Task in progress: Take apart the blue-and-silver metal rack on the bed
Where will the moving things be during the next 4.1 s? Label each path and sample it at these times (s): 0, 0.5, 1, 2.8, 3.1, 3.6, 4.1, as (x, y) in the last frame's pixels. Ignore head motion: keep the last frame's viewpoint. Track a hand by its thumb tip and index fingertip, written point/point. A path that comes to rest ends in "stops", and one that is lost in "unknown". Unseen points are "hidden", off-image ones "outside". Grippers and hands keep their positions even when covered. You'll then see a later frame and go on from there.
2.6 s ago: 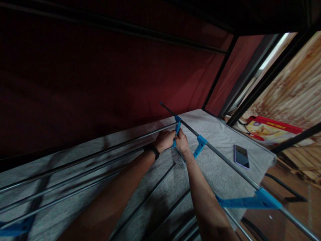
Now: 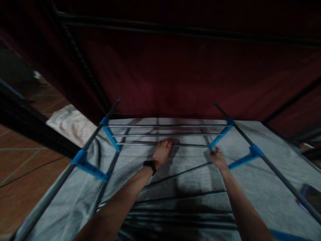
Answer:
blue-and-silver metal rack: (166, 136) (156, 134) (157, 135) (159, 136) (166, 136) stops
left hand: (167, 149)/(172, 142) (174, 145)/(177, 143) (175, 143)/(177, 141) (176, 143)/(178, 142) (177, 145)/(179, 140) (125, 164)/(128, 161) (102, 186)/(98, 185)

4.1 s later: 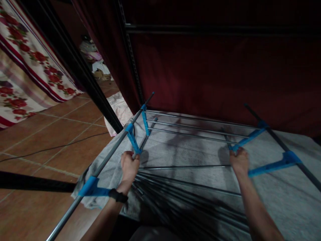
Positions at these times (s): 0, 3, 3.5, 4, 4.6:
blue-and-silver metal rack: (191, 128) (190, 122) (194, 123) stops
right hand: (230, 151)/(238, 148) (252, 175)/(255, 173) (246, 169)/(245, 170) (243, 174)/(253, 172) (272, 237)/(268, 232)

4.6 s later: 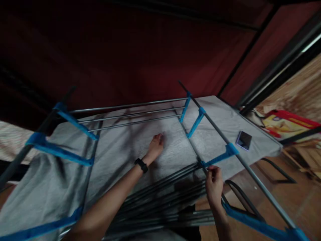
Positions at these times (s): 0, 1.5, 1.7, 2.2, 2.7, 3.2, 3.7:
blue-and-silver metal rack: (140, 115) (147, 113) (144, 114) (136, 115) (141, 115) stops
pile of loose metal rods: (166, 194) (166, 194) (166, 194) (166, 194) (166, 194) (147, 203) (159, 196)
left hand: (162, 142)/(163, 135) (189, 139)/(189, 137) (189, 140)/(189, 136) (181, 140)/(184, 132) (123, 158)/(125, 153) (158, 193)/(163, 187) unknown
right hand: (209, 170)/(208, 169) (201, 163)/(200, 162) (202, 163)/(201, 162) (202, 163)/(201, 160) (189, 183)/(193, 173) (174, 195)/(171, 184) (183, 196)/(180, 185)

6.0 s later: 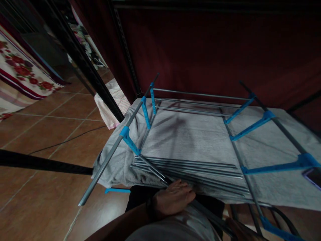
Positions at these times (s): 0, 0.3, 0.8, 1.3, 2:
pile of loose metal rods: (191, 173) (191, 173) (191, 173) (182, 173) (182, 171)
small bunch of metal rods: (191, 203) (195, 207) (178, 187) hidden hidden
left hand: (189, 200)/(191, 200) (199, 214)/(201, 212) (153, 178)/(159, 177) (120, 179)/(124, 174) (168, 169)/(172, 161)

